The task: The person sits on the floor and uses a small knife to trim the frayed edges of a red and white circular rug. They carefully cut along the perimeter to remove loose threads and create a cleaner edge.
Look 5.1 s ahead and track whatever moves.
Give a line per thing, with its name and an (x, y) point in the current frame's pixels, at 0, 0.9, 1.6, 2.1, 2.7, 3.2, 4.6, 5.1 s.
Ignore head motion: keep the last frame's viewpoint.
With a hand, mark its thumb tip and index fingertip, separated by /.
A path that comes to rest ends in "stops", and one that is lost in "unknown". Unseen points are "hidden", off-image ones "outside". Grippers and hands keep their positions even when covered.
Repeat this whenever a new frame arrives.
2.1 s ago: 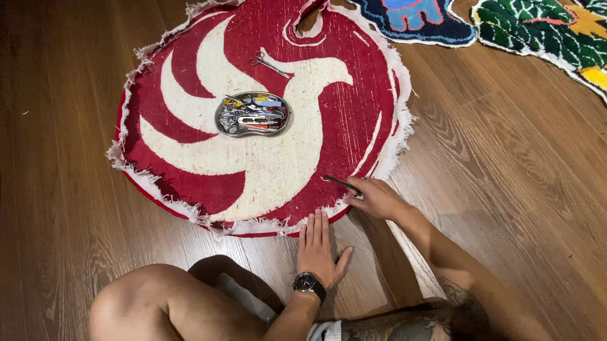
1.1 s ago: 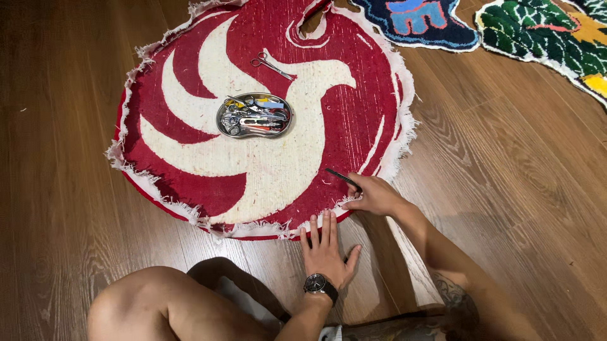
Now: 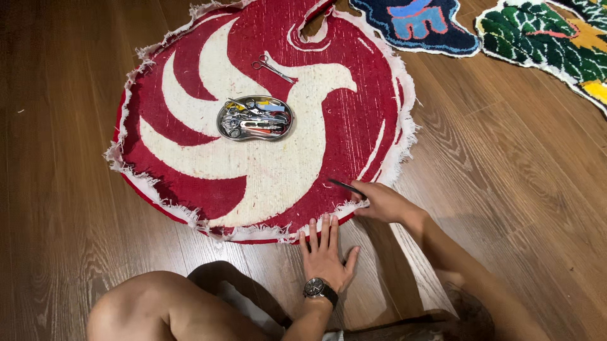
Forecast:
dark-bladed trimming scissors: (350, 189) (355, 195) (360, 187) (370, 191) (364, 175) (368, 172) (372, 189) (372, 190)
left hand: (358, 247)/(333, 215) (371, 244)/(347, 211) (367, 244)/(349, 211) (358, 234)/(347, 211) (356, 208)/(354, 206) (355, 205)/(357, 196) (349, 212)/(353, 205) (347, 213)/(354, 204)
right hand: (355, 215)/(359, 202) (356, 208)/(361, 202) (359, 206)/(365, 200) (369, 214)/(377, 201) (363, 201)/(373, 188) (365, 199)/(376, 186) (358, 205)/(372, 205) (355, 209)/(373, 205)

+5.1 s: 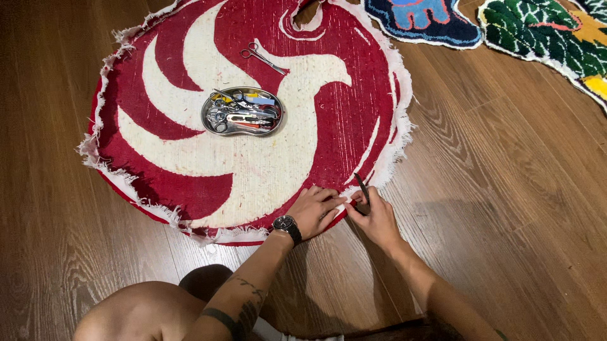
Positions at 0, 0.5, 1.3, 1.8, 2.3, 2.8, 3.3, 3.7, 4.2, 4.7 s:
dark-bladed trimming scissors: (363, 189) (363, 189) (355, 170) (365, 173) (368, 177) (369, 179) (384, 168) (365, 159) (359, 156) (376, 172)
left hand: (337, 212)/(344, 202) (336, 212)/(344, 202) (349, 202)/(349, 199) (348, 202)/(351, 197) (348, 203)/(352, 190) (346, 203)/(352, 190) (352, 197)/(351, 188) (357, 194)/(357, 174) (356, 186)/(352, 185) (359, 192)/(361, 187)
right hand: (346, 207)/(364, 204) (344, 212)/(365, 205) (357, 189)/(363, 181) (358, 193)/(368, 187) (355, 200)/(372, 195) (356, 197)/(371, 193) (370, 185)/(383, 183) (369, 181)/(374, 170) (366, 180)/(367, 169) (367, 182)/(379, 187)

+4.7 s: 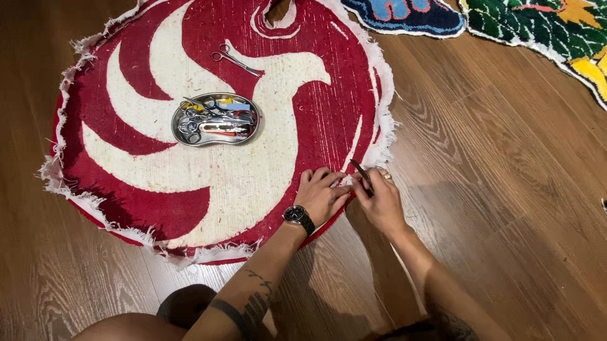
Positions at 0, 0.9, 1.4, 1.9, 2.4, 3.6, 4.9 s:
dark-bladed trimming scissors: (362, 175) (394, 171) (374, 180) (372, 180) (376, 176) (387, 163) (376, 167)
left hand: (346, 197)/(348, 192) (353, 189)/(352, 175) (350, 182)/(348, 180) (351, 184)/(350, 173) (348, 183)/(351, 180) (360, 175)/(357, 162) (353, 169)/(354, 164)
right hand: (354, 186)/(366, 191) (371, 179)/(384, 184) (354, 189)/(367, 192) (352, 192)/(368, 195) (355, 186)/(371, 189) (365, 175)/(380, 176) (358, 180)/(371, 182)

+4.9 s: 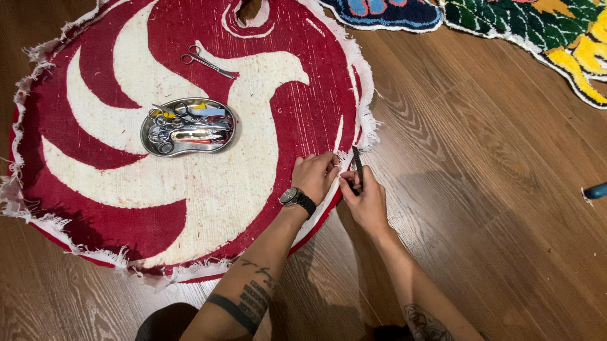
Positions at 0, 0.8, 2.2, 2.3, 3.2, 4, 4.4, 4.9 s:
left hand: (337, 171)/(337, 166) (348, 226)/(337, 185) (346, 185)/(340, 175) (343, 178)/(335, 163) (339, 174)/(334, 172) stops
right hand: (341, 182)/(355, 184) (343, 180)/(358, 182) (363, 184)/(362, 187) (359, 186)/(359, 191) (355, 193)/(360, 196) (355, 190)/(362, 192) (355, 189)/(361, 193) (351, 190)/(358, 196)

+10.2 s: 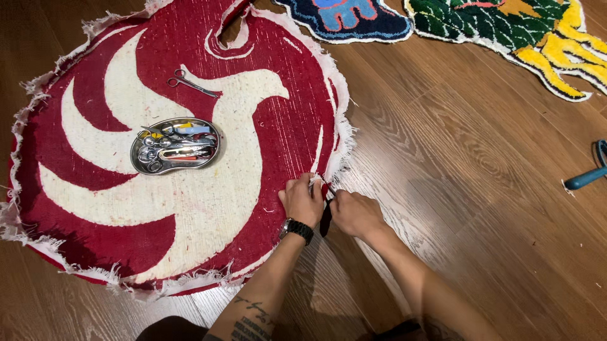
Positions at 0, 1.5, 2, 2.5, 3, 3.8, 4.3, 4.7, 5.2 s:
dark-bladed trimming scissors: (331, 191) (337, 163) (329, 189) (331, 194) (328, 195) (347, 168) (352, 175) stops
left hand: (318, 183)/(314, 179) (325, 187)/(320, 182) (319, 184)/(316, 185) (319, 186)/(317, 186) (318, 185)/(317, 185) (325, 197)/(329, 184) (327, 212)/(317, 181) (328, 217)/(324, 186) (316, 196)/(310, 175)
right hand: (331, 205)/(339, 212) (330, 177)/(330, 179) (329, 210)/(334, 217) (327, 208)/(333, 214) (325, 209)/(329, 215) (330, 189)/(340, 190) (331, 188)/(345, 187) (332, 188)/(345, 187) (328, 185)/(346, 184)

